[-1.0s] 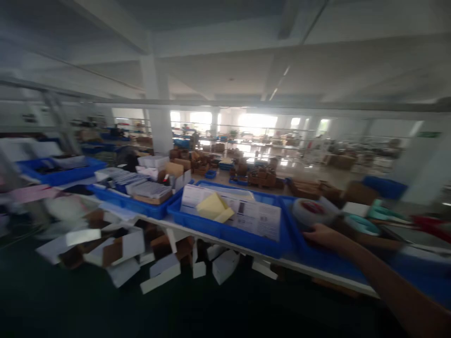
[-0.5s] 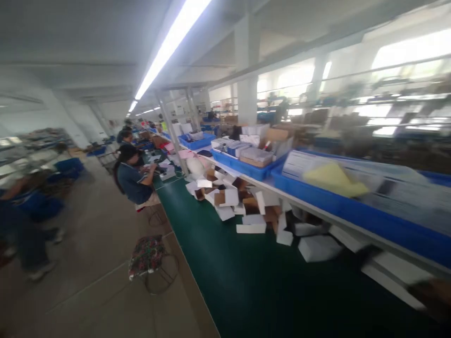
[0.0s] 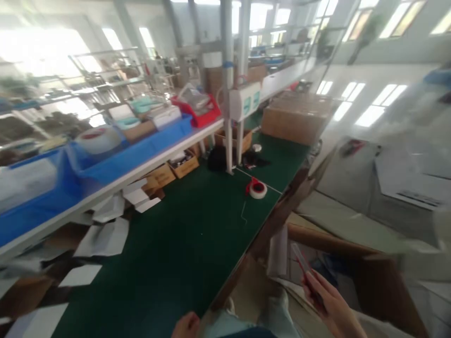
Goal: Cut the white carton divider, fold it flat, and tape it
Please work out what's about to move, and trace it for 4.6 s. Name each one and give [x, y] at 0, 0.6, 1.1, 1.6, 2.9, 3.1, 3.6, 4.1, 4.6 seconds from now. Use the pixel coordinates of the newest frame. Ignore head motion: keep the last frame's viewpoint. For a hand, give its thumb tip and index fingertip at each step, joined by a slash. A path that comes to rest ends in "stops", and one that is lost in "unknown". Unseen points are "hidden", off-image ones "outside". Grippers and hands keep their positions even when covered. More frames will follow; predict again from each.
red utility knife: [304, 269] [346, 260] [309, 257] hidden [289, 252] [289, 255] [289, 265] [287, 272] [287, 275]
open brown carton of small white boxes: [338, 282] [374, 252] [365, 247] [361, 243] [354, 241] stops
left hand: [204, 312]/[205, 320] [292, 241]/[285, 237] [291, 237]/[285, 237] stops
right hand: [308, 274]/[302, 275] [351, 265]/[354, 277] [310, 257]/[308, 258] unknown

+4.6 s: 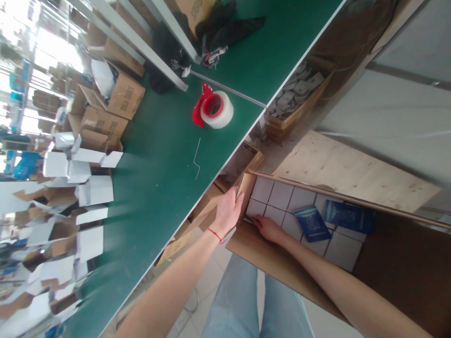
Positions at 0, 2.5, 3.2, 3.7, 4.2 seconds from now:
red utility knife: [250, 220] [320, 249] [356, 264] [313, 225] [351, 213]
open brown carton of small white boxes: [331, 246] [325, 245] [327, 245] [327, 247] [308, 237]
right hand: [255, 222]/[253, 223] [328, 254]/[322, 254] [362, 264]/[363, 270] [314, 227]/[311, 231] [354, 217]/[350, 213]

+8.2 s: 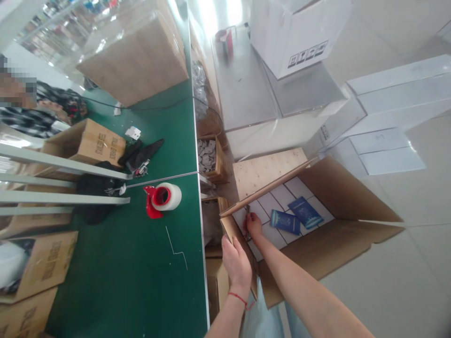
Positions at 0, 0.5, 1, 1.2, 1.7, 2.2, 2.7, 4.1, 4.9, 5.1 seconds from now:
red utility knife: [247, 216] [238, 223] [240, 219] [238, 219] [238, 220] [248, 228] [324, 220] [325, 214] [333, 214] [335, 214]
open brown carton of small white boxes: [300, 225] [301, 226] [301, 226] [301, 224] [300, 226] [295, 223] [303, 225] [301, 213] [304, 216] [305, 215]
left hand: [232, 238]/[229, 235] [232, 239]/[231, 236] [231, 239]/[229, 236] [233, 238]/[231, 236] [231, 239]/[229, 236] [232, 238]/[228, 234] [231, 242]/[229, 237] [337, 254]/[328, 266] [341, 258]/[326, 265] [340, 258]/[324, 266]
right hand: [247, 211]/[245, 217] [236, 221]/[237, 225] [236, 218]/[237, 224] [237, 218]/[237, 223] [235, 219]/[236, 226] [239, 219]/[242, 223] [315, 224]/[305, 214] [329, 211]/[332, 211] unknown

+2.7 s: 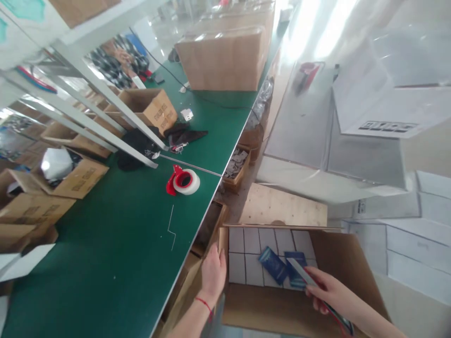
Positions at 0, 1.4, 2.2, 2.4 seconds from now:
red utility knife: [316, 289] [318, 283] [326, 288] [328, 289]
open brown carton of small white boxes: [292, 280] [296, 269] [299, 273] [300, 273]
left hand: [220, 251]/[219, 245] [311, 328]/[295, 331] [313, 334]/[293, 329] [311, 333]/[292, 329]
right hand: [305, 287]/[299, 271] [324, 283]/[327, 284] unknown

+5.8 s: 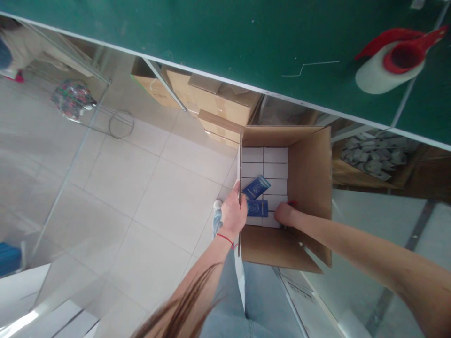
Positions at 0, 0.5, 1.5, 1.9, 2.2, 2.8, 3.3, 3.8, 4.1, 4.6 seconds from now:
red utility knife: hidden [264, 191] [248, 154] stops
open brown carton of small white boxes: [283, 197] [280, 204] [284, 191] [283, 189] [284, 189] [285, 188] [286, 188] [285, 187] [284, 187] [279, 189]
left hand: [242, 196]/[238, 182] [240, 196]/[238, 182] [239, 197]/[237, 185] [239, 196]/[237, 184] [239, 195]/[238, 182] [240, 195]/[237, 183] [240, 195]/[237, 184] [239, 196]/[237, 184] [240, 195]/[237, 184] [238, 198]/[232, 189]
right hand: [273, 202]/[276, 206] [265, 191]/[263, 192] [248, 159]/[249, 160] stops

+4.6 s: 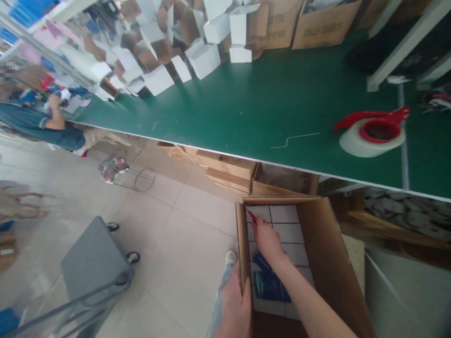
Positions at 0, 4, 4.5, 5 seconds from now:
red utility knife: [252, 217] hidden hidden [308, 214]
open brown carton of small white boxes: [296, 269] hidden hidden [295, 278]

